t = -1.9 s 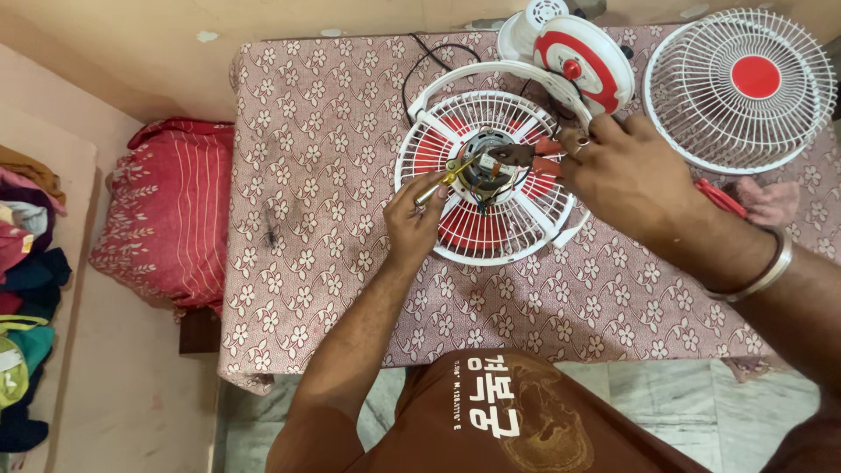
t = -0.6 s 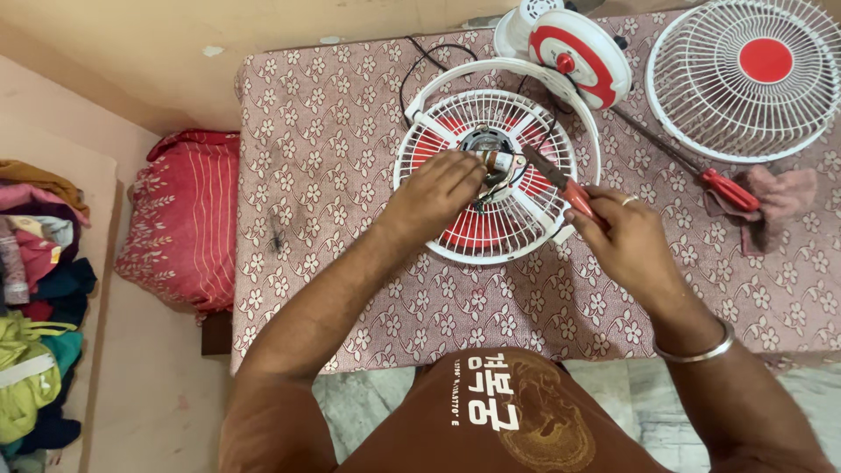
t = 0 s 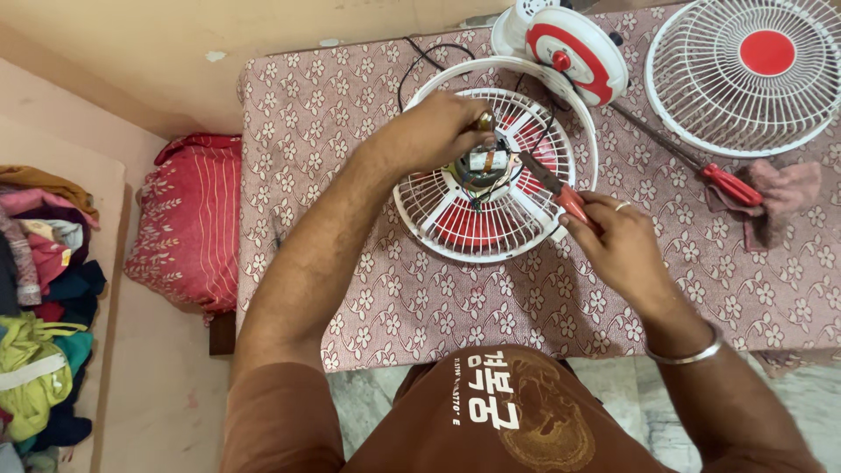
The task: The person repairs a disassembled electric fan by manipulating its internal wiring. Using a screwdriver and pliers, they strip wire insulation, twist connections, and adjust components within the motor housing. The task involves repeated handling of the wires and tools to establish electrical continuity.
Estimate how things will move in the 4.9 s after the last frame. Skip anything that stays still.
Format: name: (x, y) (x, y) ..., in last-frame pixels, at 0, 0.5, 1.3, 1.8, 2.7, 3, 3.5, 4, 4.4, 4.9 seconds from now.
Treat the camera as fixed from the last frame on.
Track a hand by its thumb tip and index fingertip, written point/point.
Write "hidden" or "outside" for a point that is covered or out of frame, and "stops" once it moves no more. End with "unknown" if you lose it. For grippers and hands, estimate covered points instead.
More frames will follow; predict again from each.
red-handled pliers: (562, 192) (547, 188) (568, 169) (552, 163) (550, 161) (551, 166) (554, 174) (561, 165) (560, 155) (517, 147)
small yellow screwdriver: (485, 124) (452, 154) (419, 158) (426, 161) (428, 160) (427, 162) (427, 168) (429, 170) (421, 164) (423, 168)
left hand: (494, 137)/(477, 138) (463, 165)/(465, 149) (413, 160)/(419, 152) (417, 159)/(425, 159) (415, 160)/(424, 159) (415, 162)/(423, 160) (414, 166)/(425, 168) (418, 165)/(427, 171) (410, 165)/(418, 166) (413, 166)/(419, 167)
right hand: (566, 220)/(574, 210) (555, 222)/(563, 207) (577, 198)/(581, 181) (570, 193)/(564, 170) (567, 192)/(556, 165) (570, 193)/(562, 174) (567, 206)/(557, 182) (572, 193)/(565, 172) (575, 187)/(568, 162) (556, 168)/(533, 149)

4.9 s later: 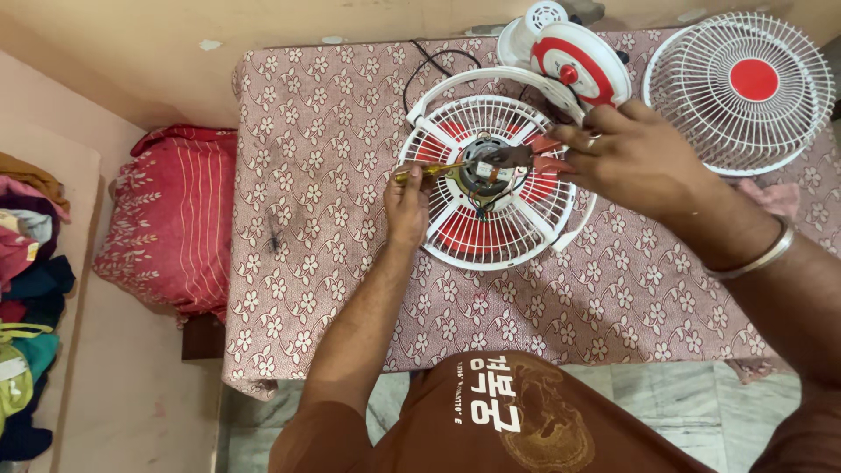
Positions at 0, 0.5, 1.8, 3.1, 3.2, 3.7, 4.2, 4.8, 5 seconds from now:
red-handled pliers: (531, 156) (530, 161) (501, 195) (514, 156) (513, 152) (537, 199) (598, 175) (590, 144) (575, 150)
small yellow screwdriver: (427, 172) (431, 167) (447, 165) (451, 163) (450, 163) (452, 160) (463, 179) (495, 118) (494, 126)
white cylindrical capacitor: (494, 172) (494, 172) (494, 172) (488, 150) (488, 149) (506, 172) stops
left hand: (417, 170)/(424, 171) (422, 166)/(428, 167) (442, 166)/(449, 162) (444, 167)/(454, 163) (444, 166)/(454, 163) (444, 164)/(451, 159) (463, 189)/(466, 172) (506, 123)/(492, 115) (505, 123)/(492, 117)
right hand: (568, 179)/(547, 159) (548, 180)/(569, 173) (501, 207)/(501, 226) (506, 135)/(515, 170) (502, 135)/(516, 169) (546, 195)/(533, 215) (600, 198)/(609, 181) (594, 162)/(601, 155) (592, 173)/(610, 148)

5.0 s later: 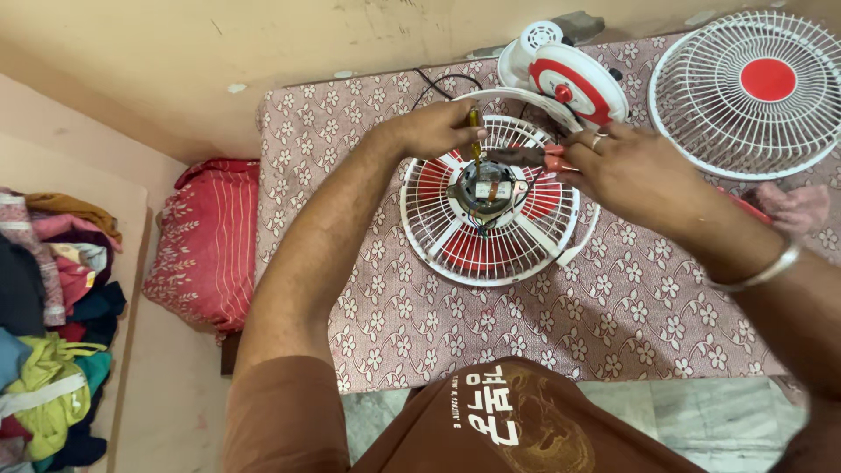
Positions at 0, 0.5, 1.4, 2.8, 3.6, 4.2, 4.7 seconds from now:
red-handled pliers: (544, 158) (494, 161) (489, 197) (553, 227) (547, 224) (560, 216) (663, 244)
small yellow screwdriver: (476, 137) (465, 133) (466, 127) (460, 132) (417, 187) (378, 187) (412, 216)
white cylindrical capacitor: (493, 189) (493, 189) (465, 174) (471, 179) stops
left hand: (485, 134)/(474, 129) (477, 121)/(473, 131) (474, 118)/(468, 130) (468, 118)/(458, 127) (403, 193)/(404, 187) (373, 190)/(375, 186) (413, 214)/(412, 205)
right hand: (560, 179)/(577, 154) (525, 186)/(519, 158) (485, 179)/(474, 167) (561, 231)/(539, 242) (552, 231)/(536, 243) (557, 223)/(544, 230) (658, 245)/(646, 243)

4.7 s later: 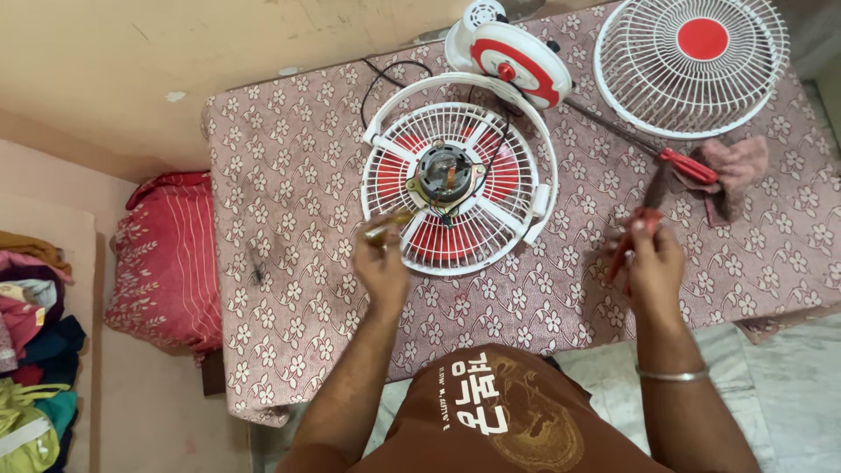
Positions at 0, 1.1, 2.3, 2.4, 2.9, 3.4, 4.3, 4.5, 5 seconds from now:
red-handled pliers: (645, 218) (570, 218) (617, 132) (615, 126) (589, 132) (636, 172) (472, 219) (473, 223) (512, 229)
small yellow screwdriver: (392, 225) (430, 233) (507, 252) (504, 251) (484, 251) (475, 251) (413, 221) (445, 215) (446, 211)
white cylindrical capacitor: (540, 200) (540, 200) (540, 200) (540, 200) (568, 157) (587, 143) (472, 167) stops
left hand: (392, 222)/(390, 214) (428, 234)/(432, 228) (503, 249)/(510, 244) (499, 249)/(506, 244) (477, 250)/(481, 242) (467, 249)/(473, 241) (419, 228)/(418, 211) (446, 220)/(451, 197) (446, 226)/(451, 200)
right hand: (640, 220)/(629, 219) (580, 234)/(567, 246) (639, 149)/(625, 136) (651, 147)/(621, 127) (596, 138)/(609, 126) (637, 184)/(629, 189) (471, 231)/(454, 232) (471, 235)/(456, 232) (509, 244)/(498, 242)

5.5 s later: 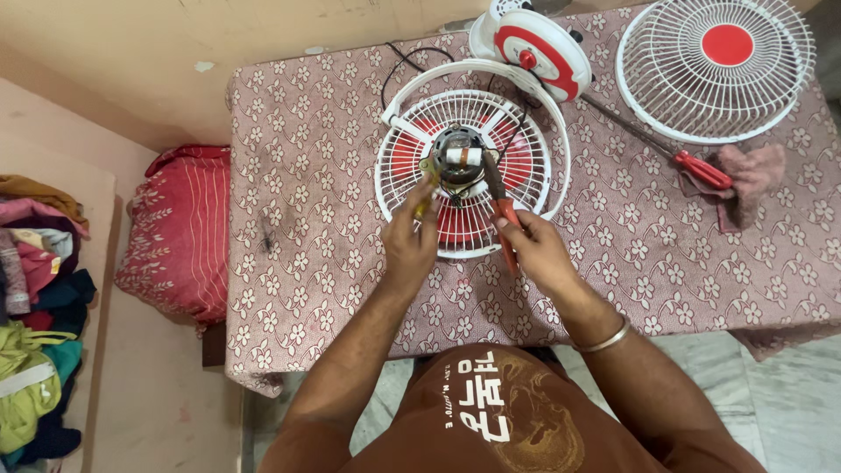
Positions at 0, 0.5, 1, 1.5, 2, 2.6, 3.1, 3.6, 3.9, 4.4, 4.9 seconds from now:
red-handled pliers: (502, 206) (503, 199) (516, 192) (522, 191) (523, 180) (526, 176) (518, 186) (533, 185) (539, 172) (526, 170) (535, 173)
small yellow screwdriver: (424, 201) (424, 190) (431, 195) (414, 186) (401, 164) (444, 133) (409, 156) (424, 180) (413, 177) (423, 169) (428, 171)
left hand: (435, 204)/(434, 186) (433, 196)/(432, 179) (437, 204)/(438, 186) (422, 188)/(423, 171) (402, 164)/(405, 155) (450, 146)/(443, 131) (418, 157)/(420, 148) (430, 183)/(433, 170) (418, 178)/(422, 165) (426, 173)/(429, 159) (443, 172)/(439, 157)
right hand: (502, 221)/(492, 226) (503, 219)/(502, 220) (516, 213)/(525, 225) (527, 215)/(535, 201) (531, 203)/(531, 184) (536, 207)/(537, 189) (524, 212)/(530, 197) (541, 198)/(543, 188) (550, 195)/(548, 179) (537, 194)/(538, 177) (545, 197)/(550, 180)

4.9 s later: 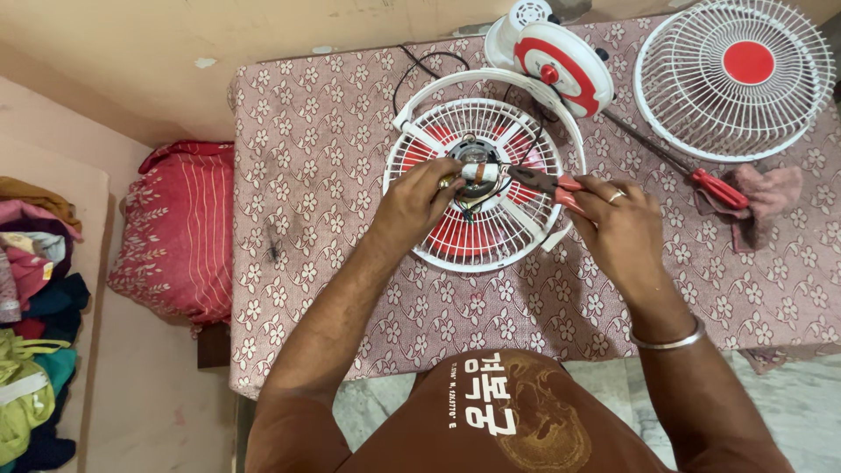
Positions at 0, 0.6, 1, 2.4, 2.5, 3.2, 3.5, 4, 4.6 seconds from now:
small yellow screwdriver: (448, 181) (429, 157) (439, 157) (419, 150) (416, 142) (446, 148) (444, 151) stops
left hand: (463, 183)/(459, 168) (439, 154)/(444, 145) (442, 158)/(446, 149) (414, 151)/(419, 140) (417, 143)/(422, 134) (456, 158)/(448, 142) (473, 179)/(448, 143) stops
right hand: (565, 212)/(570, 194) (556, 209)/(558, 193) (555, 215)/(553, 195) (548, 218)/(547, 199) (548, 221)/(549, 201) (548, 214)/(551, 196) (553, 208)/(552, 189) (570, 193)/(563, 176) (572, 190)/(565, 172)

